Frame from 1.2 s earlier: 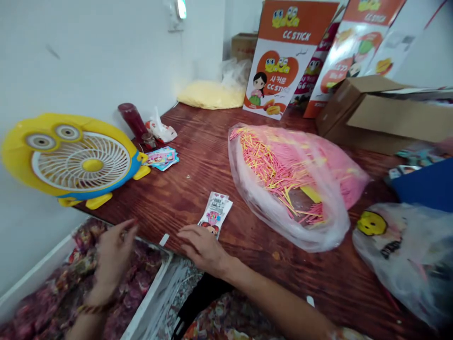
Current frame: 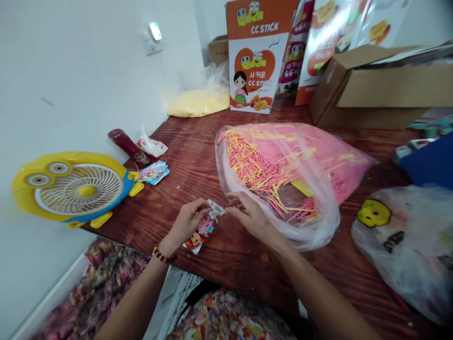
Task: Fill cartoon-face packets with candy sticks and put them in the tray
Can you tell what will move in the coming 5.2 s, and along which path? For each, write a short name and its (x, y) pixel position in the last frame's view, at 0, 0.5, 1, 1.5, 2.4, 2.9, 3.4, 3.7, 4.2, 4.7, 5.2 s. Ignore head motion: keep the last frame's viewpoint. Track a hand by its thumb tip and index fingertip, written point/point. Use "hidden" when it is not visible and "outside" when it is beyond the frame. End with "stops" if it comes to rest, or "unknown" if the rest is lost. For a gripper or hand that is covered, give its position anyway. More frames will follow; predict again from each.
cartoon-face packet: (204, 229) (234, 233) (239, 240) (266, 234) (250, 241) (248, 236) (249, 233) (250, 231) (250, 229) (255, 223) (254, 214)
bunch of yellow candy sticks: (302, 187) (302, 187) (302, 187) (302, 187) (296, 188) (294, 192) (299, 190) (297, 184) (281, 190) (262, 209) (257, 210)
left hand: (210, 209)/(210, 214) (243, 216)/(239, 223) (252, 220)/(251, 228) (278, 222)/(279, 225) (261, 223)/(262, 229) (258, 217)/(257, 223) (260, 213)/(258, 221) (260, 211)/(257, 220) (258, 208)/(260, 212) (262, 204)/(263, 205) (251, 211)/(255, 212)
right hand: (230, 210)/(227, 205) (249, 212)/(254, 219) (262, 211)/(267, 223) (313, 196)/(308, 198) (302, 192)/(296, 195) (288, 193)/(288, 194) (294, 188)/(292, 187) (292, 183)/(291, 178) (272, 194)/(263, 189) (270, 194)/(261, 180) (265, 215)/(267, 221)

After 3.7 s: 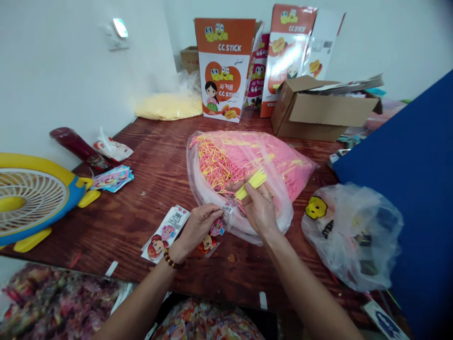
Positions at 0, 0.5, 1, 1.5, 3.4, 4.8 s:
cartoon-face packet: (214, 232) (214, 230) (217, 224) (216, 215) (202, 248) (202, 248)
bunch of yellow candy sticks: (251, 184) (237, 191) (223, 210) (218, 211) (210, 235) (210, 235)
left hand: (222, 211)/(220, 221) (220, 209)/(222, 213) (223, 205)/(225, 205) (212, 213)/(217, 212) (178, 213)/(178, 208) (168, 212)/(168, 215)
right hand: (246, 184)/(246, 179) (230, 194)/(223, 190) (227, 194)/(221, 181) (224, 215)/(226, 220) (252, 188)/(252, 186) (249, 192)/(247, 195)

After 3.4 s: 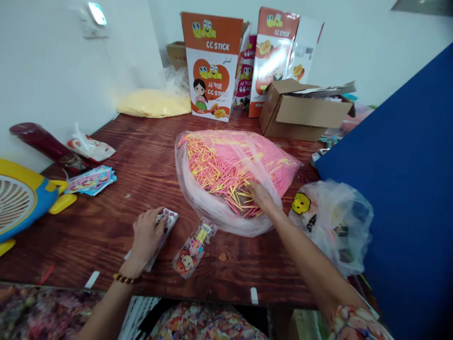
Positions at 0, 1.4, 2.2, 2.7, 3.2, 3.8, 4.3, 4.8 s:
cartoon-face packet: (161, 231) (158, 237) (190, 243) (188, 246) (195, 240) (198, 237) (205, 224) (207, 226)
bunch of yellow candy sticks: hidden (243, 193) (218, 192) (211, 200) (229, 189) (220, 198) (214, 209) (213, 214)
left hand: (167, 215)/(167, 210) (156, 215)/(155, 217) (202, 210)/(200, 218) (204, 215)/(199, 224) (206, 212)/(203, 223) (208, 210)/(211, 212) (212, 204)/(214, 205) (212, 204)/(216, 207)
right hand: (242, 187)/(242, 185) (239, 191)/(237, 194) (212, 197)/(209, 199) (210, 206)/(209, 210) (225, 184)/(219, 186) (211, 200)/(206, 192) (220, 191)/(210, 190) (224, 185)/(229, 180)

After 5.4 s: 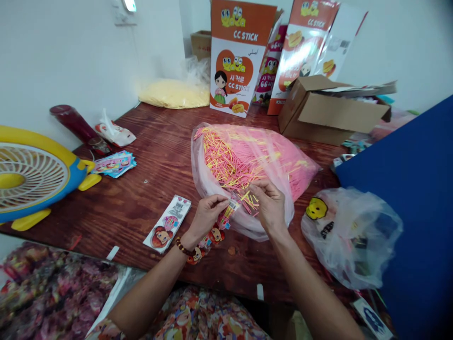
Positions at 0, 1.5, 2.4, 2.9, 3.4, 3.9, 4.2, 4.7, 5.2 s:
cartoon-face packet: (223, 222) (210, 223) (215, 223) (216, 224) (215, 226) (218, 225) (220, 223) (219, 219) (214, 214)
bunch of yellow candy sticks: (228, 212) (215, 213) (220, 213) (223, 216) (223, 218) (225, 217) (227, 218) (223, 215) (218, 209)
few pink and yellow candy sticks: hidden (246, 191) (234, 195) (238, 202) (242, 206) (240, 201) (235, 203) hidden hidden
left hand: (229, 202)/(231, 206) (217, 203)/(217, 203) (222, 203)/(222, 204) (225, 205)/(225, 209) (226, 206)/(226, 211) (228, 206)/(227, 209) (230, 206)/(230, 208) (226, 203)/(225, 203) (222, 216)/(219, 214)
right hand: (249, 186)/(250, 186) (245, 194)/(243, 197) (238, 186)/(240, 193) (241, 192)/(244, 195) (245, 195)/(247, 200) (245, 193)/(244, 198) (235, 199)/(234, 203) (234, 199)/(228, 197) (224, 208)/(224, 211)

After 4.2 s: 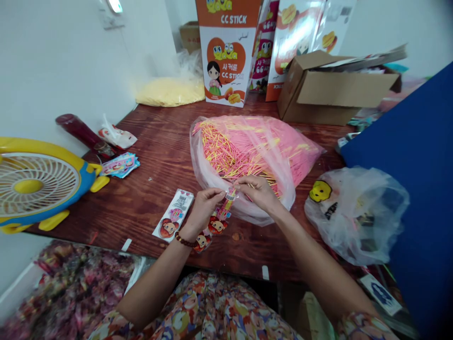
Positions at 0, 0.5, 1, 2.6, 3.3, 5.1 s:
cartoon-face packet: (222, 212) (221, 207) (215, 204) (210, 222) stops
bunch of yellow candy sticks: (226, 205) (223, 202) (218, 197) (212, 219) stops
left hand: (228, 193)/(229, 195) (224, 191)/(224, 191) (222, 203)/(219, 202) (180, 204)/(171, 198) unknown
right hand: (232, 186)/(232, 190) (232, 186)/(226, 185) (223, 195)/(224, 199) (273, 186)/(272, 186) (263, 179)/(261, 182) (258, 172)/(258, 177)

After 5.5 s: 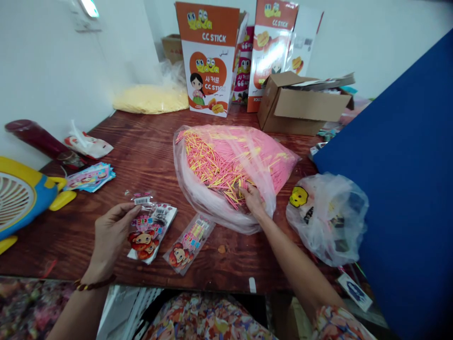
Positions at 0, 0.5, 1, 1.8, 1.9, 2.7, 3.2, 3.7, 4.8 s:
cartoon-face packet: (144, 230) (185, 237) (195, 231) (198, 231) (200, 229) (210, 222) (216, 211) (210, 195) (201, 218)
bunch of mostly pink candy sticks: (244, 186) (243, 190) (246, 189) (231, 183) (229, 186) (227, 191) (219, 202) (211, 193) (203, 209)
left hand: (141, 207)/(138, 205) (188, 211)/(187, 212) (203, 210)/(200, 213) (210, 206)/(207, 217) (211, 207)/(208, 218) (217, 203)/(216, 212) (221, 194)/(224, 197) (212, 190)/(217, 189) (205, 199)/(206, 202)
right hand: (240, 188)/(239, 190) (239, 191)/(237, 188) (242, 189)/(240, 191) (226, 185)/(225, 188) (225, 187)/(223, 191) (222, 192)/(215, 189) (225, 185)/(216, 178) (222, 191)/(222, 196) (213, 190)/(214, 195)

